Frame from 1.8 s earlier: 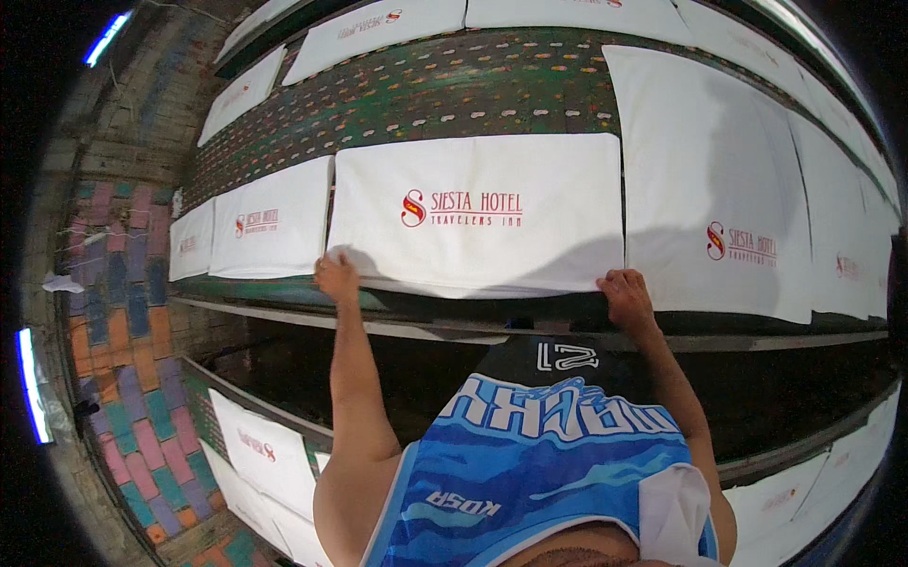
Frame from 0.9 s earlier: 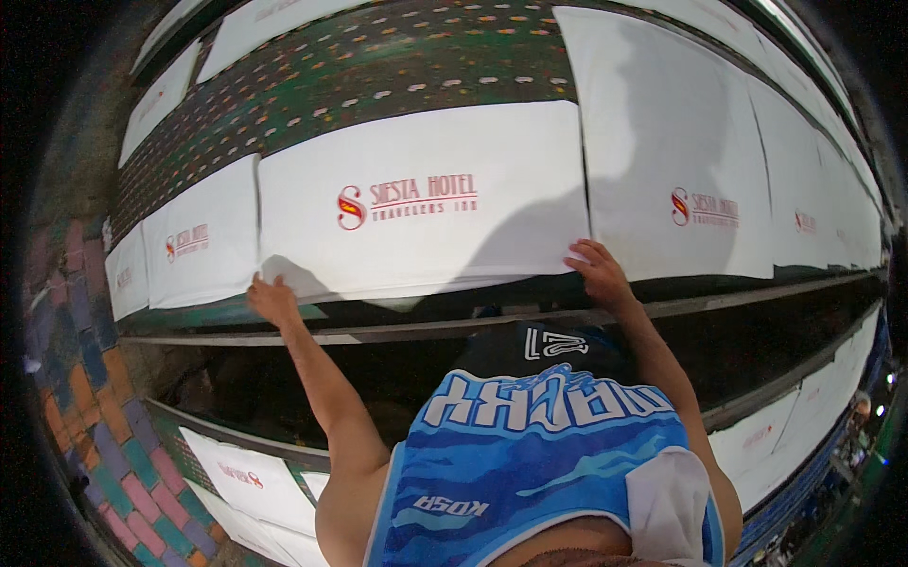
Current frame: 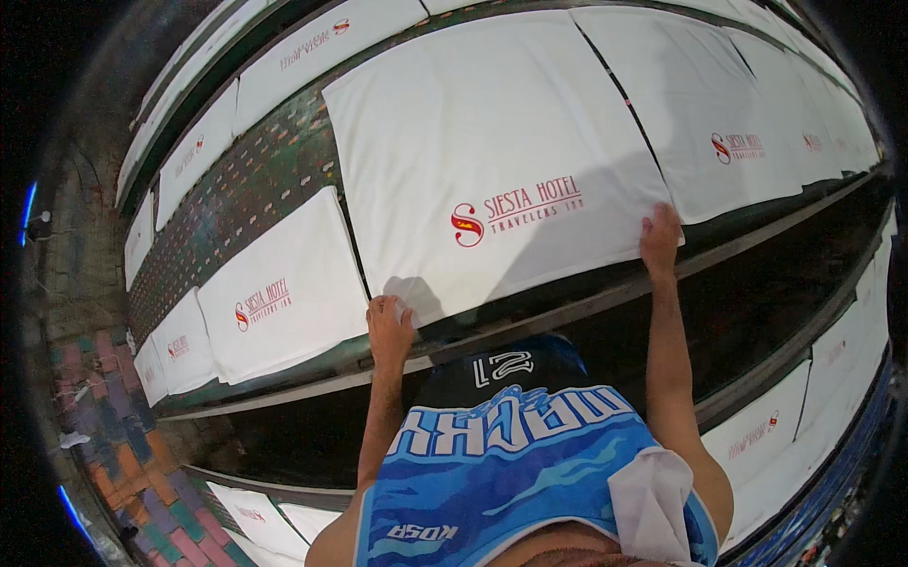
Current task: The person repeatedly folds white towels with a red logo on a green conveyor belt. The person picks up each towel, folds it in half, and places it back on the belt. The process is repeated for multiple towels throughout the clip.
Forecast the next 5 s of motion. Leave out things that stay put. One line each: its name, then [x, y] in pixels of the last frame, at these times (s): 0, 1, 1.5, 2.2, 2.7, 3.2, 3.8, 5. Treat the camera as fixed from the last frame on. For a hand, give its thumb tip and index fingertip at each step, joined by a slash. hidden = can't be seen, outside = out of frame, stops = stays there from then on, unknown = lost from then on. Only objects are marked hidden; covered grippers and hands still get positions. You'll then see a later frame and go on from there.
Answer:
white towel with red logo: [487, 164] [493, 160] [482, 156] [527, 229] [448, 205] [452, 204] [507, 163] [507, 163]
left hand: [406, 311]/[394, 297] [365, 184]/[348, 182] [350, 181]/[338, 180] [250, 334]/[245, 322] [255, 201]/[242, 195] [389, 270]/[359, 261] [555, 214]/[546, 199] [716, 197]/[716, 186]
right hand: [648, 218]/[659, 205] [621, 110]/[638, 106] [629, 104]/[635, 99] [742, 173]/[743, 159] [608, 65]/[615, 56] [562, 233]/[561, 202] [643, 216]/[641, 203] [751, 164]/[752, 156]

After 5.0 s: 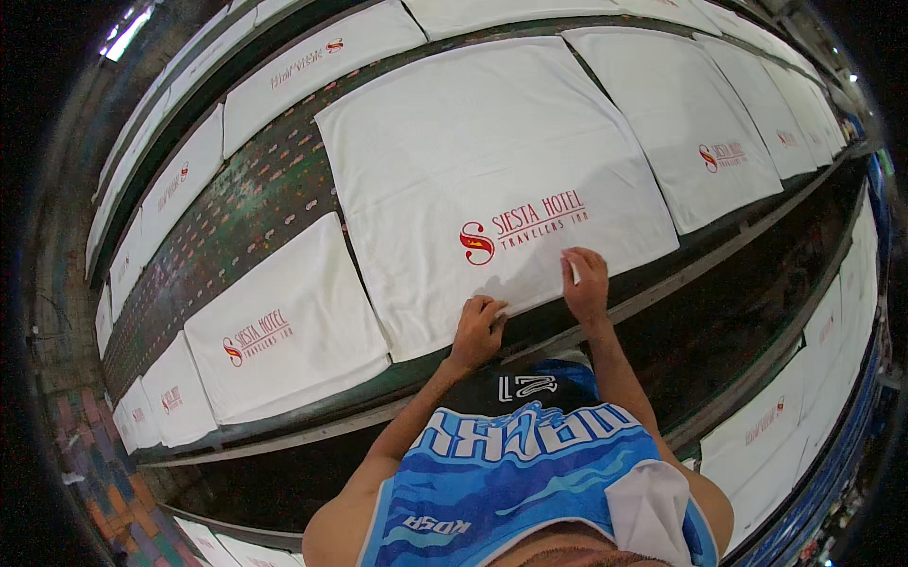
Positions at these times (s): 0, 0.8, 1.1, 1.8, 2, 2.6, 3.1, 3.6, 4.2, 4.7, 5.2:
white towel with red logo: [490, 184] [490, 184] [478, 181] [485, 182] [507, 201] [509, 220] [499, 222] [505, 221] [524, 208] [563, 196] [570, 184]
left hand: [503, 317]/[503, 306] [514, 261]/[514, 258] [366, 230]/[351, 224] [316, 224]/[307, 217] [288, 266]/[276, 259] [287, 218]/[270, 217] [427, 278]/[397, 262] [526, 287]/[530, 271] [535, 283]/[536, 271] [626, 246]/[618, 236] [687, 211]/[679, 189]
right hand: [565, 262]/[567, 251] [581, 226]/[590, 195] [602, 139]/[610, 124] [629, 115]/[626, 106] [685, 141]/[685, 128] [667, 102]/[663, 90] [598, 236]/[602, 209] [608, 248]/[600, 237] [630, 246]/[620, 238] [659, 246]/[650, 241] [718, 199]/[716, 189]

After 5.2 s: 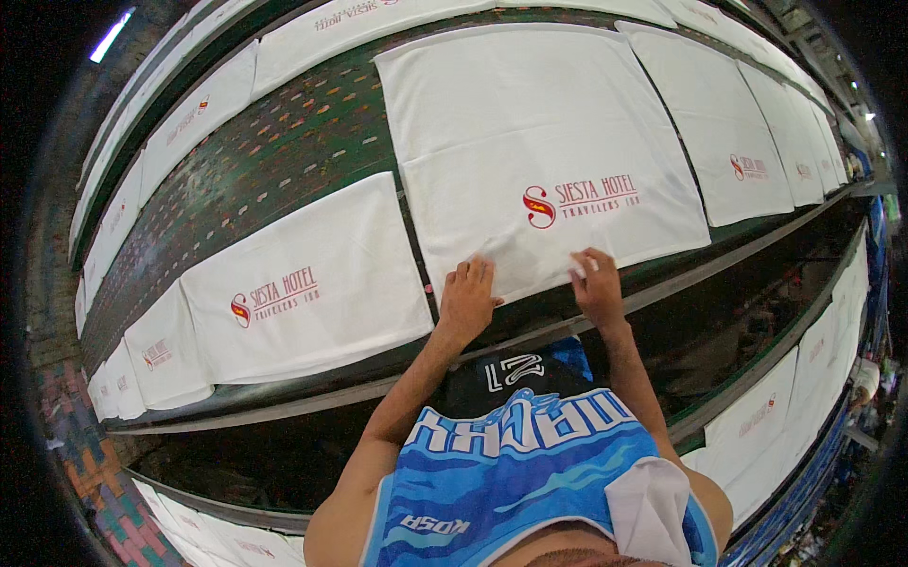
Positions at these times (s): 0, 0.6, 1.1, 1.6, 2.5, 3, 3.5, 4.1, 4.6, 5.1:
white towel with red logo: [539, 153] [549, 154] [536, 154] [584, 176] [526, 212] [526, 199] [564, 197] stops
left hand: [501, 294]/[491, 263] [404, 182]/[386, 175] [381, 176]/[369, 184] [354, 198]/[330, 190] [455, 238]/[436, 219] [464, 251]/[440, 233] [619, 252]/[611, 242] [685, 239]/[684, 219] [713, 215]/[702, 193] [699, 186]/[691, 164]
right hand: [572, 274]/[571, 260] [664, 148]/[673, 143] [650, 130]/[654, 133] [733, 155]/[723, 154] [606, 212]/[614, 194] [604, 227]/[612, 202] [660, 240]/[656, 229] [677, 239]/[676, 220] [713, 208]/[710, 205] [736, 191]/[735, 186]

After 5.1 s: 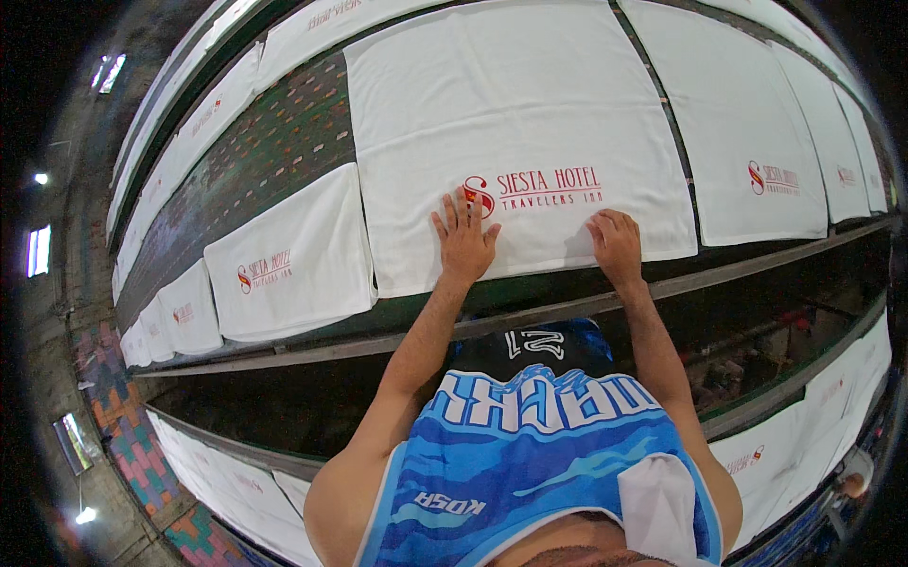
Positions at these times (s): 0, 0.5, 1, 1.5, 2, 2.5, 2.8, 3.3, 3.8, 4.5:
white towel with red logo: [518, 142] [518, 142] [518, 142] [522, 153] [522, 141] [520, 152] [527, 226] [535, 191] [527, 205] [531, 194]
left hand: [498, 226]/[475, 195] [499, 226]/[472, 196] [425, 198]/[444, 191] [401, 170]/[424, 159] [370, 145]/[358, 145] [296, 187]/[294, 177] [221, 266]/[211, 257] [346, 147]/[332, 146] [468, 304]/[464, 275] [497, 276]/[509, 256]
right hand: [590, 227]/[595, 217] [508, 218]/[522, 176] [607, 168]/[620, 148] [668, 116]/[687, 110] [679, 104]/[685, 102] [741, 124]/[740, 115] [827, 172]/[828, 159] [690, 110]/[697, 93] [682, 233]/[692, 212] [672, 243]/[665, 223]

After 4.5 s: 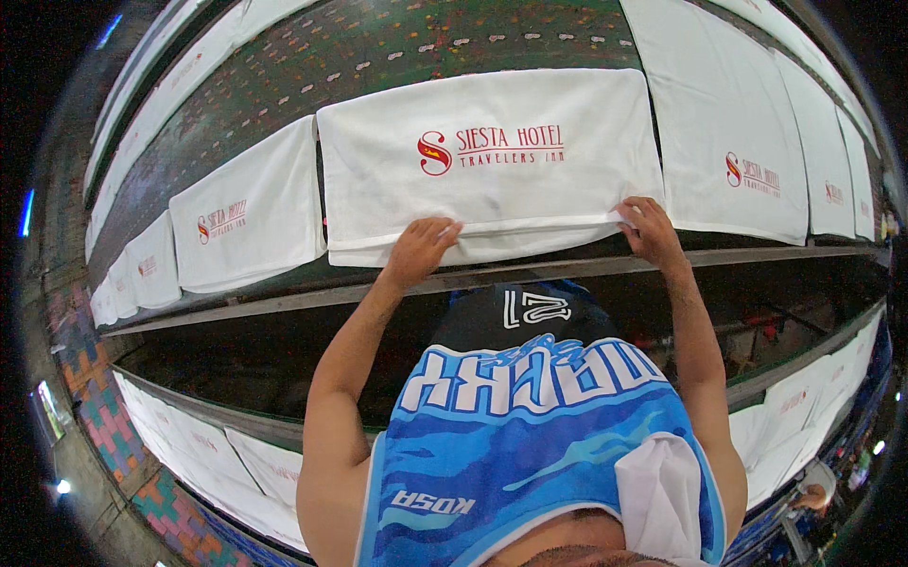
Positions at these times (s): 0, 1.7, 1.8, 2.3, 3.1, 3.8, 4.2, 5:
white towel with red logo: [490, 166] [481, 158] [483, 158] [543, 149] [588, 123] stops
left hand: [447, 242]/[459, 223] [438, 186]/[417, 154] [434, 188]/[413, 159] [455, 165]/[432, 140] [724, 167]/[728, 171] [702, 184]/[697, 189] [708, 181]/[702, 179] [727, 175]/[724, 174]
right hand: [626, 226]/[621, 206] [633, 240]/[626, 217] [629, 235]/[627, 218] [658, 228]/[659, 218] [731, 221]/[736, 213] [706, 174]/[713, 146] [712, 167]/[718, 139] [774, 155]/[768, 153]

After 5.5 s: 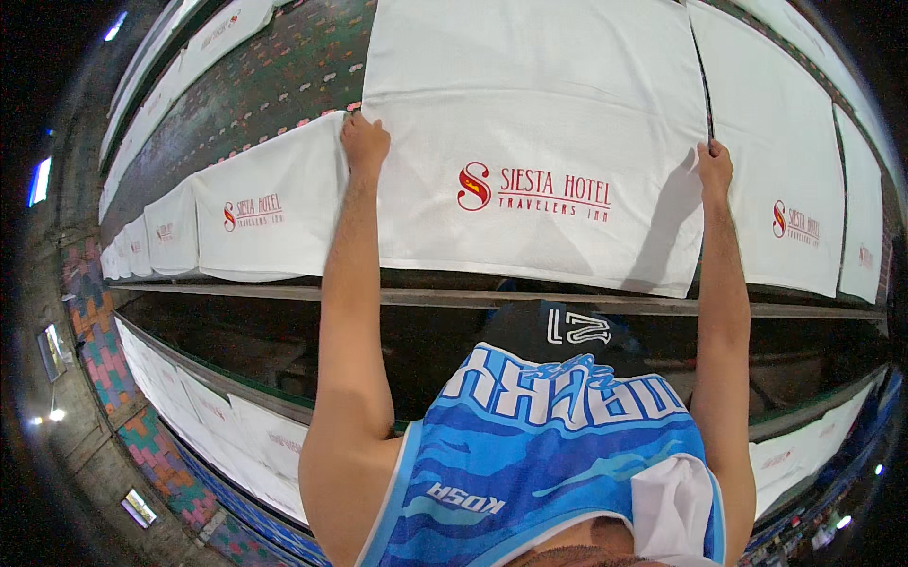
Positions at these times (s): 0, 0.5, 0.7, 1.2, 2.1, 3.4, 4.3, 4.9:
white towel with red logo: [536, 128] [519, 128] [481, 128] [489, 230] [511, 175] [593, 157] stops
left hand: [377, 118]/[359, 113] [362, 104]/[350, 107] [325, 112]/[315, 106] [196, 243]/[192, 229] [424, 256]/[420, 243] [602, 222]/[599, 216] [666, 109]/[653, 107] [640, 96]/[621, 89]
right hand: [700, 140]/[711, 141] [692, 136]/[695, 142] [693, 144]/[689, 143] [834, 290]/[834, 269] [681, 232]/[699, 221] [698, 243]/[699, 232] [829, 198]/[827, 203] [823, 177]/[819, 176]

